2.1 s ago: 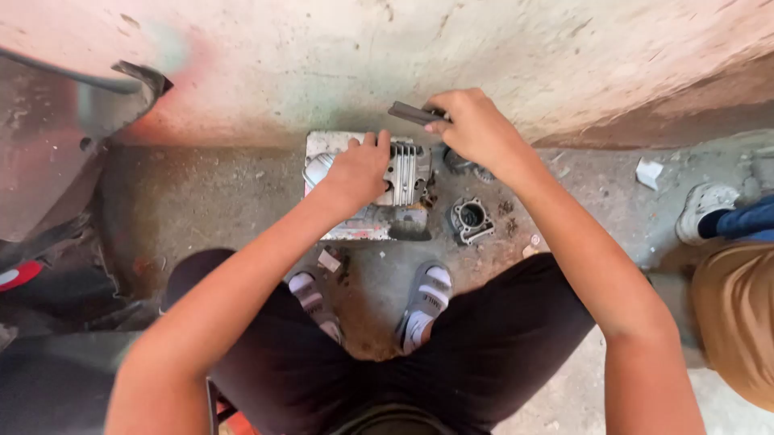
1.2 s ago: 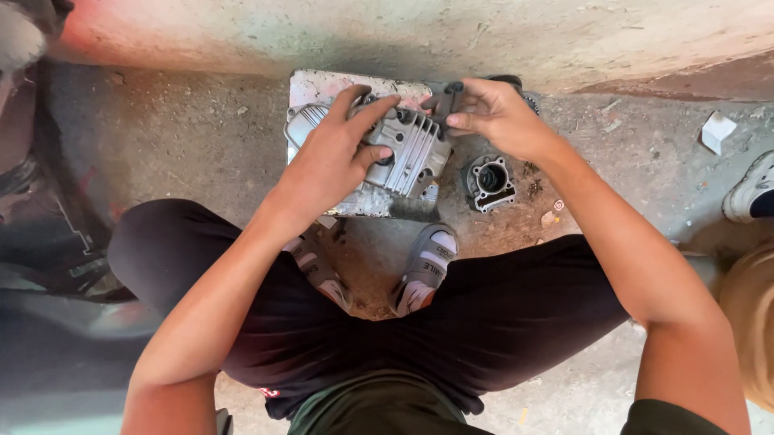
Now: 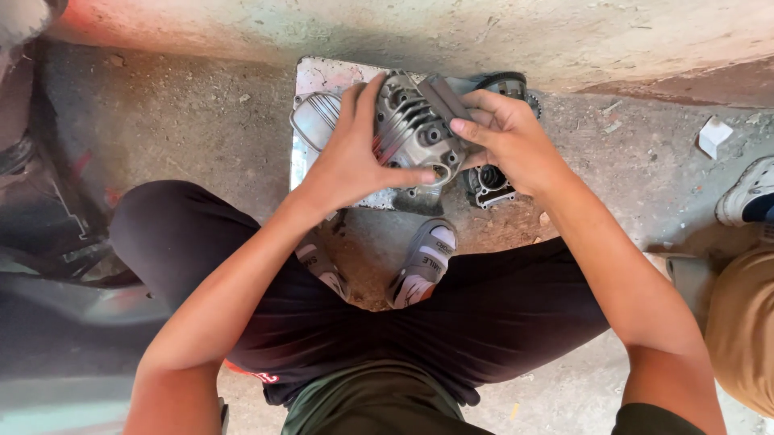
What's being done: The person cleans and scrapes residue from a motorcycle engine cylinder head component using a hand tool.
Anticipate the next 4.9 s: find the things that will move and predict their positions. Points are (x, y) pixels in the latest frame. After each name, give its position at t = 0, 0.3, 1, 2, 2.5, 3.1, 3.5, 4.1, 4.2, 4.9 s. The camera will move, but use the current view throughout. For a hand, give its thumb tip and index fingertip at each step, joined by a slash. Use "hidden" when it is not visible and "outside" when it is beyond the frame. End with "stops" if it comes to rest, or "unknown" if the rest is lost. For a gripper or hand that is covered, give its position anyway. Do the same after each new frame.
folded dark gray sandpaper: (445, 103) (443, 109) (450, 104) (443, 122) (465, 112) (462, 113) (464, 117) (470, 117) (470, 117) (484, 126)
left hand: (431, 182)/(377, 73) (427, 187)/(391, 71) (415, 188)/(409, 71) (416, 194)/(406, 75) (416, 190)/(401, 76) (419, 187)/(401, 74) (419, 188)/(402, 75) (413, 188)/(408, 79) (413, 190)/(411, 80) (414, 196)/(423, 93)
right hand: (456, 123)/(447, 107) (451, 128)/(442, 109) (458, 115)/(454, 93) (455, 128)/(445, 109) (469, 120)/(456, 101) (460, 120)/(450, 101) (465, 127)/(453, 105) (472, 125)/(458, 104) (471, 126)/(457, 106) (483, 140)/(471, 119)

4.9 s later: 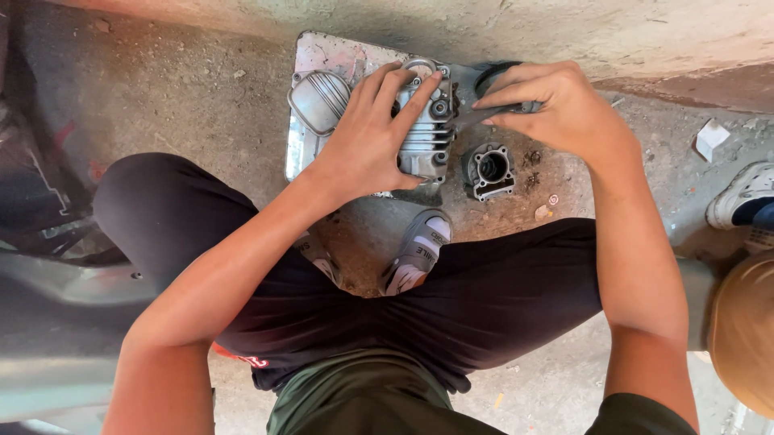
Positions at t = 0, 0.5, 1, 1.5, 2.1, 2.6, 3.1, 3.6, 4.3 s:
folded dark gray sandpaper: (496, 111) (480, 119) (476, 129) (473, 130) (482, 124) (491, 109) (479, 85) (473, 81) (463, 89)
left hand: (418, 182)/(435, 72) (416, 183)/(427, 78) (420, 183)/(427, 80) (417, 184)/(425, 79) (421, 184)/(419, 76) (421, 183)/(419, 77) (418, 182)/(419, 77) (400, 184)/(422, 77) (390, 182)/(422, 78)
right hand: (493, 126)/(483, 103) (474, 128)/(467, 106) (479, 144)/(472, 122) (475, 143)/(470, 122) (481, 136)/(474, 115) (487, 122)/(482, 101) (472, 91)/(471, 75) (466, 90)/(459, 74) (471, 92)/(457, 77)

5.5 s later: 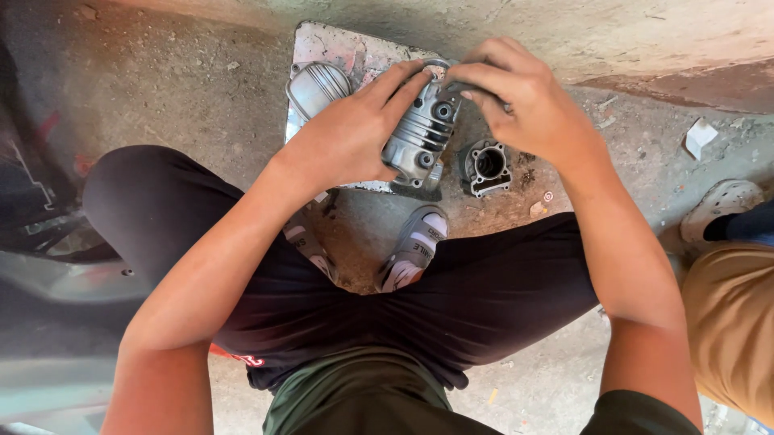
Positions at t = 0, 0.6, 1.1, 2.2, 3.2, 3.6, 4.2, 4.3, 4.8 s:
folded dark gray sandpaper: (468, 91) (463, 93) (462, 85) (476, 77) (488, 79) (489, 78) (475, 98) (472, 99) (469, 92)
left hand: (390, 173)/(426, 69) (392, 169)/(427, 69) (396, 174)/(427, 67) (395, 171)/(426, 68) (396, 175)/(426, 66) (396, 171)/(425, 66) (405, 175)/(423, 65) (402, 179)/(426, 65) (412, 184)/(422, 61)
right hand: (471, 94)/(453, 75) (461, 93)/(447, 79) (457, 86)/(444, 67) (485, 98)/(445, 85) (491, 77)/(467, 67) (473, 80)/(470, 62) (474, 87)/(472, 65) (472, 87)/(465, 64) (468, 76)/(466, 61)

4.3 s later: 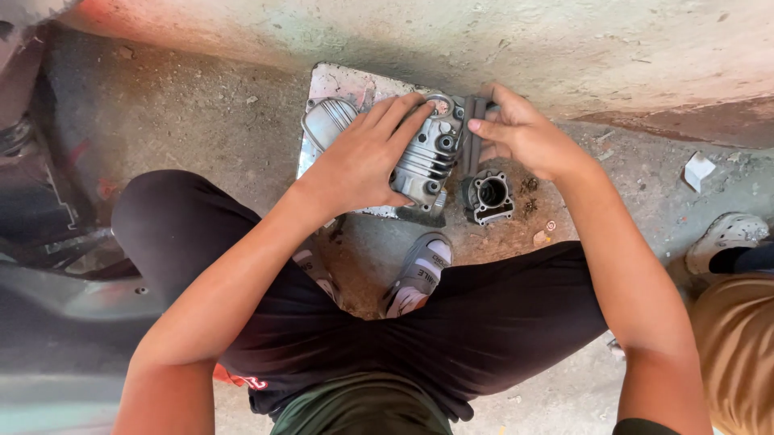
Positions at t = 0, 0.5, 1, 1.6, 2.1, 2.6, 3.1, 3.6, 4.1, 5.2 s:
folded dark gray sandpaper: (473, 133) (470, 126) (468, 117) (467, 118) (477, 135) (475, 138) (493, 100) (489, 111) (491, 110) (461, 113)
left hand: (407, 205)/(430, 102) (416, 210)/(426, 99) (427, 209)/(415, 98) (413, 185)/(412, 102) (415, 179)/(407, 106) (421, 167)/(405, 97) (416, 168)/(384, 113) (420, 159)/(383, 123) (410, 153)/(371, 113) (427, 157)/(390, 114)
right hand: (473, 122)/(466, 101) (469, 112)/(467, 98) (465, 103)/(463, 90) (464, 107)/(459, 96) (471, 126)/(462, 126) (461, 187)/(445, 142) (465, 130)/(474, 102) (465, 130)/(469, 117) (472, 144)/(466, 115) (445, 124)/(449, 102)

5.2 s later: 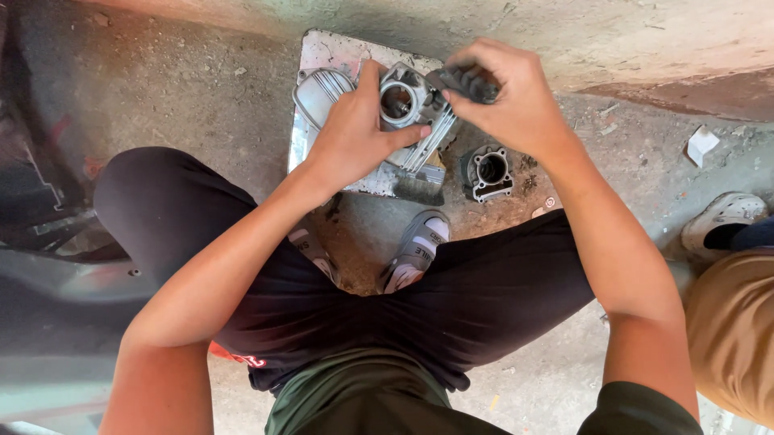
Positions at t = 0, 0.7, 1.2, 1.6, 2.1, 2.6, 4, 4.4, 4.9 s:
folded dark gray sandpaper: (463, 85) (461, 95) (468, 97) (471, 97) (466, 89) (464, 81) (458, 104) (463, 100) (466, 117)
left hand: (427, 132)/(388, 85) (430, 131)/(389, 84) (426, 133)/(393, 84) (427, 133)/(397, 88) (429, 129)/(394, 84) (427, 137)/(410, 55) (434, 131)/(426, 98) (428, 115)/(422, 98) (432, 122)/(435, 103)
right hand: (446, 96)/(450, 72) (442, 98)/(448, 77) (453, 103)/(454, 82) (452, 107)/(450, 83) (446, 101)/(446, 71) (457, 86)/(453, 59) (441, 128)/(446, 75) (452, 108)/(452, 80) (464, 96)/(456, 93)

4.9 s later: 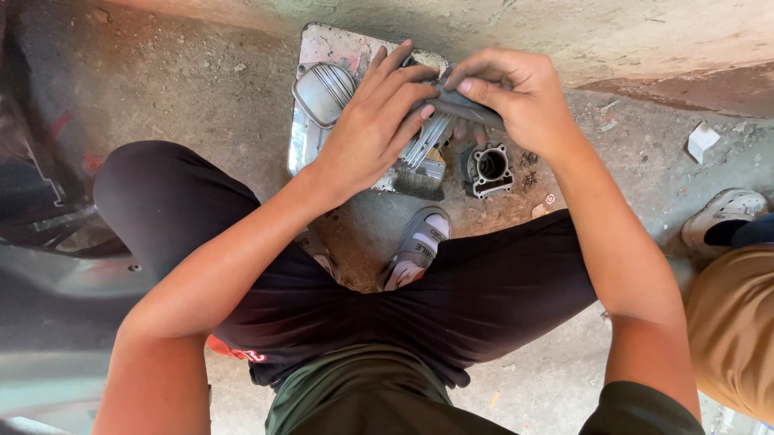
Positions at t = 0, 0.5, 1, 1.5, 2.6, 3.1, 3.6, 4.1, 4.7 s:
folded dark gray sandpaper: (463, 108) (465, 97) (470, 64) (481, 62) (476, 78) (470, 79) (466, 80) stops
left hand: (430, 112)/(432, 94) (415, 91)/(417, 71) (416, 90)/(413, 69) (439, 128)/(422, 70) (427, 137)/(409, 52) (425, 137)/(409, 50) (426, 136)/(406, 47) stops
right hand: (461, 86)/(453, 84) (472, 154)/(442, 73) (465, 88)/(462, 75) (464, 89)/(480, 43) (453, 80)/(462, 62) (445, 91)/(446, 68) (439, 90)/(436, 67) (445, 85)/(434, 65) (454, 78)/(431, 73)

